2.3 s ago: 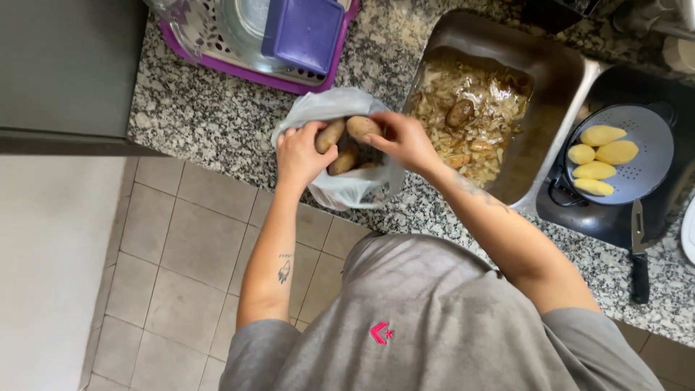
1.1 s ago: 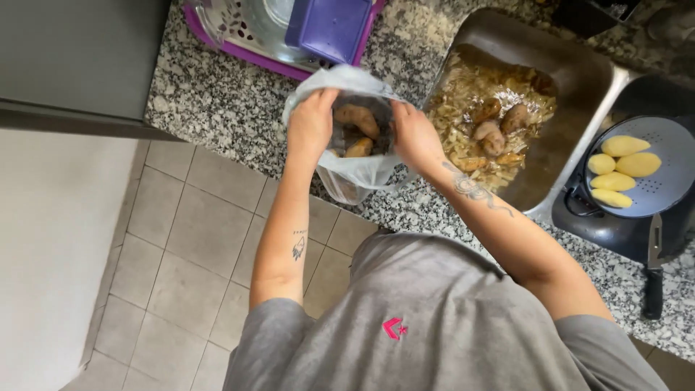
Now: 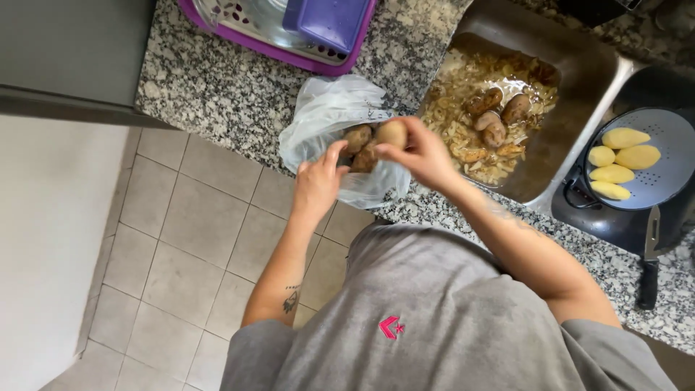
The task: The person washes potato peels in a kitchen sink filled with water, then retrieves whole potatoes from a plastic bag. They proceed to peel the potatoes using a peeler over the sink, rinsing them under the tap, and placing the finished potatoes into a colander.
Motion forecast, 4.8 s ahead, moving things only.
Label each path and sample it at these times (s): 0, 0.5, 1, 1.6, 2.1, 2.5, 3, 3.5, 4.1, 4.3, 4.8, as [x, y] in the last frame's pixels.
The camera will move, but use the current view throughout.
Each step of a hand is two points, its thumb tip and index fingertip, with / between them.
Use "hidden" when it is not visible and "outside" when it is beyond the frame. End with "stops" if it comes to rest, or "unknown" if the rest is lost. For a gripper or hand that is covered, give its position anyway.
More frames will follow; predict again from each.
oval yellowish potato: hidden [350, 186] [378, 160] [521, 142] [569, 99] [584, 85] [585, 84] [572, 92] [575, 106] [585, 100] [592, 109]
chrome swivel faucet: hidden hidden hidden outside [615, 50] [607, 53] [647, 42] [663, 52] [641, 57] stops
oval brown potato: [391, 136] [522, 73] stops
left hand: [348, 172]/[345, 142] [352, 204]/[346, 173] [396, 179]/[376, 144] [530, 130]/[533, 120] [585, 71]/[588, 84] [609, 45]/[609, 62] [609, 74]/[602, 56] [592, 50]/[598, 67] [608, 62]/[607, 68] [594, 61]/[604, 48] [579, 87]/[592, 71]
right hand: [378, 150]/[390, 122] [522, 125]/[539, 126] [647, 172]/[692, 161] [648, 116]/outside outside outside outside [689, 58]/[662, 61] [623, 72]/[595, 73] [622, 71]/[603, 77] [637, 89]/[600, 89]

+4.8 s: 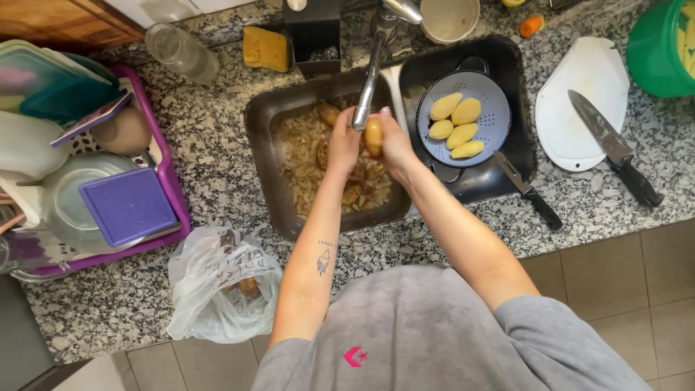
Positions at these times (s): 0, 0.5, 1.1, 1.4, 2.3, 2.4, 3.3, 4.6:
oval yellowish potato: [374, 136] [351, 127] [363, 124] [365, 136] [357, 170] [356, 187] [356, 220] [351, 213]
black-handled peeler: [528, 190] [528, 190] [529, 190] [529, 197] [390, 191] [388, 201] [388, 236] [385, 222]
left hand: [356, 123]/[356, 106] [373, 121]/[353, 111] [385, 121]/[363, 114] [361, 126]/[364, 127] [380, 191]/[353, 170] [377, 209]/[351, 187] [374, 242]/[356, 216] [372, 239]/[353, 220]
right hand: [380, 112]/[362, 123] [380, 172]/[374, 158] [528, 211]/[552, 198] [530, 214]/[542, 208] [402, 200]/[399, 181] [401, 209]/[398, 190] [402, 245]/[399, 226] [404, 228]/[402, 210]

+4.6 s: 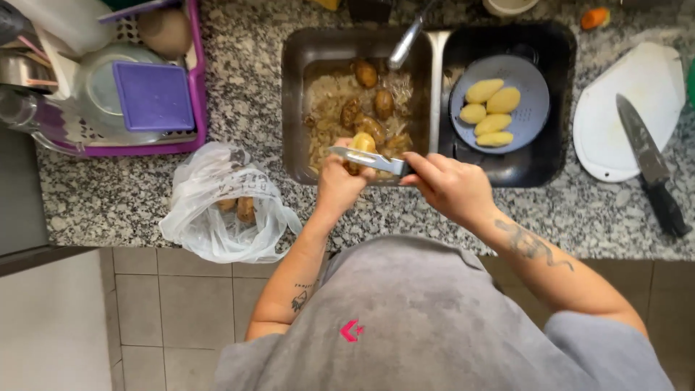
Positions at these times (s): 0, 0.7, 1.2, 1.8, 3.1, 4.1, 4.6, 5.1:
black-handled peeler: [393, 166] [392, 182] [423, 128] [416, 135] [398, 164] [399, 161] [392, 160] [406, 147]
left hand: [376, 179]/[362, 158] [384, 179]/[367, 152] [387, 179]/[368, 153] [393, 188]/[372, 152] [384, 184]/[368, 156] [385, 174]/[370, 153] [379, 178]/[364, 154] [384, 173]/[370, 152]
right hand: [410, 173]/[413, 154] [409, 184]/[409, 163] [432, 145]/[434, 126] [429, 152]/[427, 136] [417, 166]/[419, 149] [414, 168]/[418, 151] [413, 163]/[414, 145] [415, 161]/[418, 142]

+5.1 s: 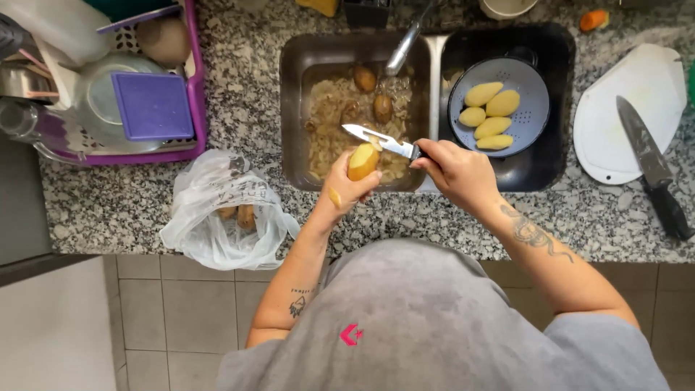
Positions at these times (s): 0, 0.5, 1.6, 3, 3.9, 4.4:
black-handled peeler: [404, 149] [395, 153] [387, 171] [396, 151] [429, 118] [461, 135]
left hand: [383, 175]/[368, 154] [383, 178]/[369, 157] [386, 174]/[372, 163] [377, 182]/[376, 171] [399, 188]/[378, 156] [406, 85]/[387, 72]
right hand: [414, 163]/[416, 144] [410, 167]/[413, 149] [401, 182]/[401, 162] [413, 161]/[414, 143] [438, 124]/[431, 118] [471, 132]/[453, 137]

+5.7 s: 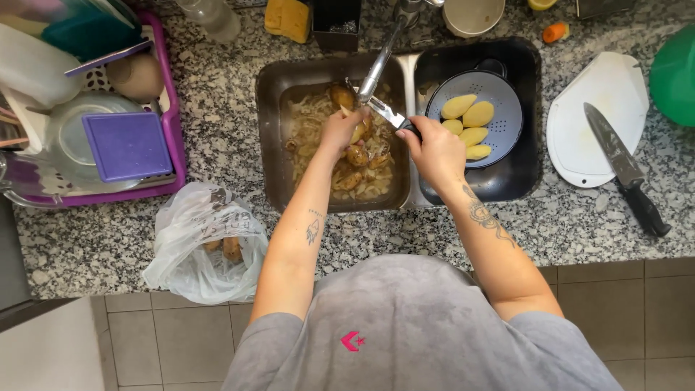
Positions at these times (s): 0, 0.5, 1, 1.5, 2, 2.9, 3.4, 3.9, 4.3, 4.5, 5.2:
oval yellowish potato: [354, 127] [364, 115] [361, 114] [343, 158] [335, 173] [344, 176] [340, 178] [335, 180] [341, 172] [341, 181] [345, 175]
black-handled peeler: [397, 119] [407, 136] [384, 139] [375, 171] [388, 163] [397, 143] [386, 154] [377, 174] [371, 188] [381, 173] [371, 191]
left hand: [366, 116]/[361, 121] [380, 125]/[355, 105] [373, 138]/[364, 112] [357, 181]/[345, 152] [359, 193]/[340, 159] [324, 161]/[350, 170] [320, 164]/[351, 178] [315, 163]/[346, 172] [319, 158]/[350, 179] [321, 162]/[357, 172] [322, 166]/[353, 182]
right hand: [400, 131]/[411, 121] [412, 146]/[418, 140] [395, 151]/[400, 133] [388, 175]/[390, 158] [399, 175]/[398, 156] [399, 166]/[399, 150] [398, 173]/[398, 156] [389, 186]/[387, 165] [381, 201]/[383, 177] [396, 178]/[398, 160] [384, 194]/[386, 175]

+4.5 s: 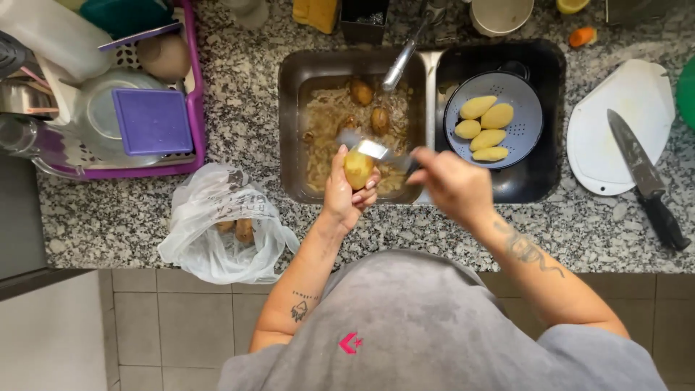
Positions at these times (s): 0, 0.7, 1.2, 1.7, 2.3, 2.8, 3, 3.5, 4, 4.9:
black-handled peeler: [400, 161] [388, 178] [404, 148] [416, 143] [388, 173] [393, 172] [419, 141] [392, 159] [393, 166] [387, 171]
left hand: [340, 146]/[375, 158] [340, 151]/[370, 169] [336, 149]/[367, 163] [324, 145]/[364, 161] [334, 146]/[366, 167] [338, 150]/[371, 176] [339, 148]/[370, 172] [338, 152]/[356, 159] [334, 154]/[347, 153] [333, 142]/[358, 162]
right hand: [414, 166]/[417, 149] [401, 182]/[405, 163] [419, 160]/[422, 144] [424, 154]/[426, 136] [405, 176]/[407, 159] [411, 172]/[411, 156] [432, 153]/[433, 135] [406, 173]/[411, 157] [409, 168]/[412, 151] [402, 179]/[404, 162]

